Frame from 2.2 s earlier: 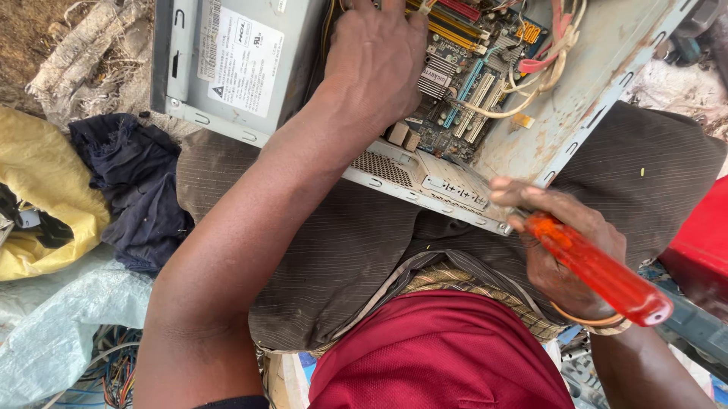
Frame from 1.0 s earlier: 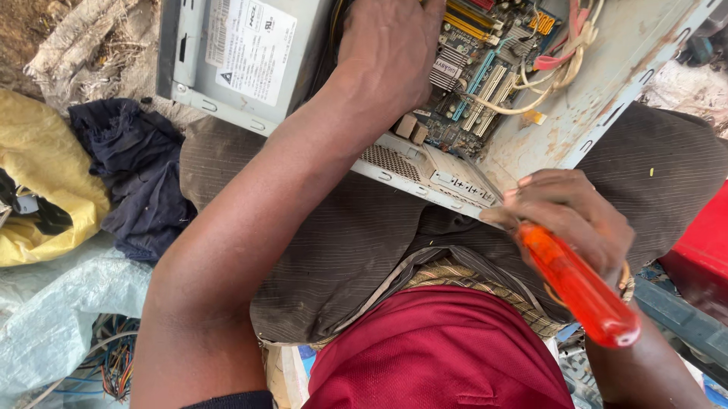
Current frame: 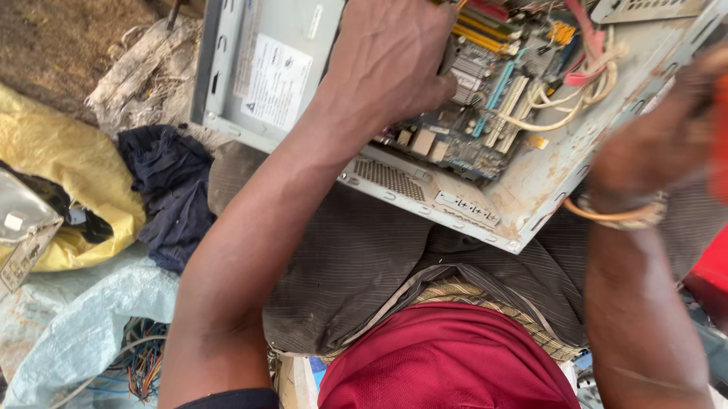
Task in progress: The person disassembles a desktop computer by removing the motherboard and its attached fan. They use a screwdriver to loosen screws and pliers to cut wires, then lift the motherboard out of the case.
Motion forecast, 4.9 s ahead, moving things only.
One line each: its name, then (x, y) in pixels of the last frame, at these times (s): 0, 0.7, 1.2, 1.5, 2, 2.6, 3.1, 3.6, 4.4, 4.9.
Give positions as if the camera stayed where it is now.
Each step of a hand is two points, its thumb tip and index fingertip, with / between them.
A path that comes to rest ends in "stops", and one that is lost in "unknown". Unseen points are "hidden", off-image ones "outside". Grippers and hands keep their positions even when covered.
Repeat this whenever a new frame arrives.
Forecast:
red-handled screwdriver: (717, 125) (692, 96) (668, 204) (469, 184) (559, 28) (535, 54) (515, 210) (594, 205) (653, 202) outside
motherboard with fan: (457, 95) (452, 105) (442, 59) (455, 65) outside outside (459, 88) (454, 77) (425, 75) (441, 80)
gray computer case: (455, 74) (443, 51) (485, 55) (485, 55) (456, 55) (467, 32) stops
right hand: (674, 71)/(687, 45) (675, 40)/(691, 27) (607, 123)/(651, 92) (482, 153)/(474, 114) (526, 71)/outside (492, 83)/(512, 21) (501, 209)/(511, 168) (719, 219)/outside (605, 221)/(622, 201) (558, 113)/(564, 112)

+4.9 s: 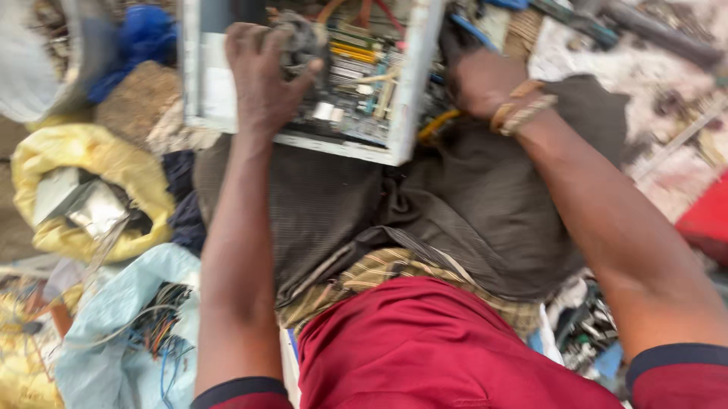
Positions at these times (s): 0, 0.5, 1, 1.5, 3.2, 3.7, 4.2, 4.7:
yellow-handled pliers: (437, 123) (437, 123) (484, 95) (574, 11) outside (570, 4) (590, 7) (592, 7)
motherboard with fan: (339, 82) (351, 82) (358, 82) (353, 74) stops
gray computer case: (313, 40) (313, 40) (313, 40) (313, 40) (313, 40) (273, 38) (317, 34) (363, 41)
bundle of colored power cables: (370, 23) (370, 23) (370, 23) (346, 14) (354, 19) (357, 3) (357, 3) (389, 13)
left hand: (323, 60)/(289, 24) (332, 73)/(289, 11) (339, 89)/(302, 34) (387, 16)/outside (309, 10)/(299, 13) (421, 86)/(372, 44) (436, 102)/(413, 46) (368, 47)/(375, 35)
right hand: (464, 97)/(473, 97) (430, 111)/(423, 109) (483, 94)/(474, 76) (563, 12)/(576, 12) (585, 9)/outside outside outside outside

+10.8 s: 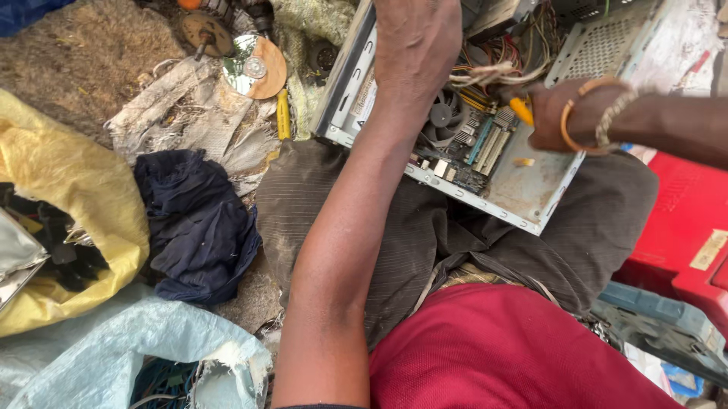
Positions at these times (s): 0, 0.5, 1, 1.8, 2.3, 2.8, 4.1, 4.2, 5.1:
yellow-handled pliers: (521, 109) (618, 112) (567, 131) (607, 195) (652, 88) (617, 103) (611, 96) (614, 95) (630, 93)
motherboard with fan: (466, 131) (475, 117) (485, 99) (502, 138) (508, 134) (516, 149) (508, 145) (506, 146) (514, 140)
bundle of colored power cables: hidden hidden (446, 6) (475, 32) (478, 21) (475, 45) (475, 47) (473, 45) (502, 40)
right hand: (542, 144)/(546, 109) (638, 131)/(610, 81) (544, 174)/(543, 149) (610, 198)/(576, 207) (664, 121)/(659, 77) (632, 140)/(615, 82) (644, 120)/(608, 92) (645, 116)/(604, 89) (638, 121)/(627, 122)

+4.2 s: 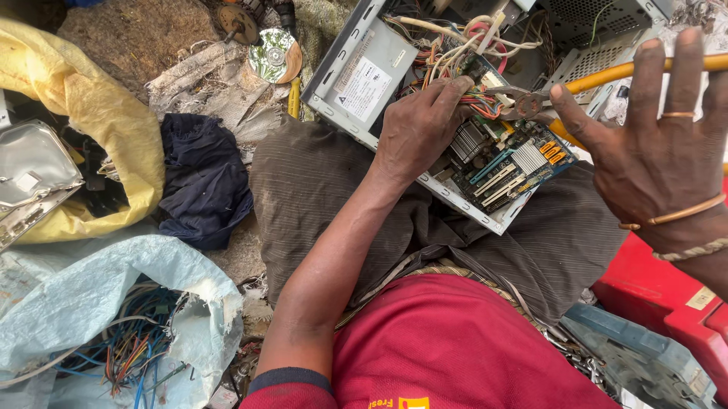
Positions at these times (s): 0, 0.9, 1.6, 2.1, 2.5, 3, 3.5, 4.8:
yellow-handled pliers: (578, 105) (620, 114) (602, 119) (590, 103) (607, 118) (624, 151) (616, 137) (616, 135)
motherboard with fan: (480, 145) (489, 141) (492, 143) (494, 140) (491, 138) (489, 143) (500, 148) (490, 129)
bundle of colored power cables: (464, 55) (493, 50) stops
left hand: (469, 112)/(467, 77) (481, 148)/(464, 59) (464, 127)/(460, 60) (451, 108)/(463, 62) (451, 111)/(460, 61) (451, 119)/(457, 67) (462, 126)/(471, 72) (543, 196)/(509, 126)
right hand: (608, 127)/(566, 97) (625, 142)/(618, 143) (610, 148)/(601, 111) (599, 128)/(630, 76) (621, 147)/(640, 127) (621, 169)/(615, 182) (629, 163)/(646, 152) (633, 170)/(653, 136)

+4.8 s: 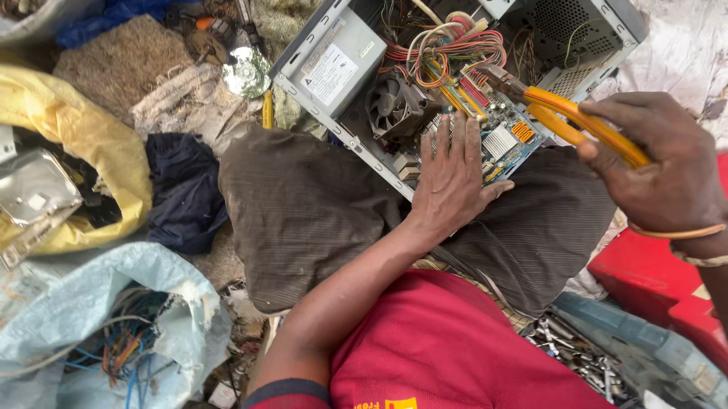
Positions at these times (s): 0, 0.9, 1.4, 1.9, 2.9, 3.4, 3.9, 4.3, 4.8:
yellow-handled pliers: (560, 117) (535, 116) hidden hidden (495, 130) outside outside (573, 98) (560, 111)
left hand: (510, 186)/(466, 117) (496, 178)/(480, 116) (507, 179)/(517, 129) (503, 170)/(517, 122) (488, 173)/(479, 128) (501, 169)/(520, 130) (502, 171)/(519, 126) (487, 174)/(504, 121) (479, 176)/(499, 123)
right hand: (580, 151)/(596, 114) (570, 196)/(560, 102) unknown

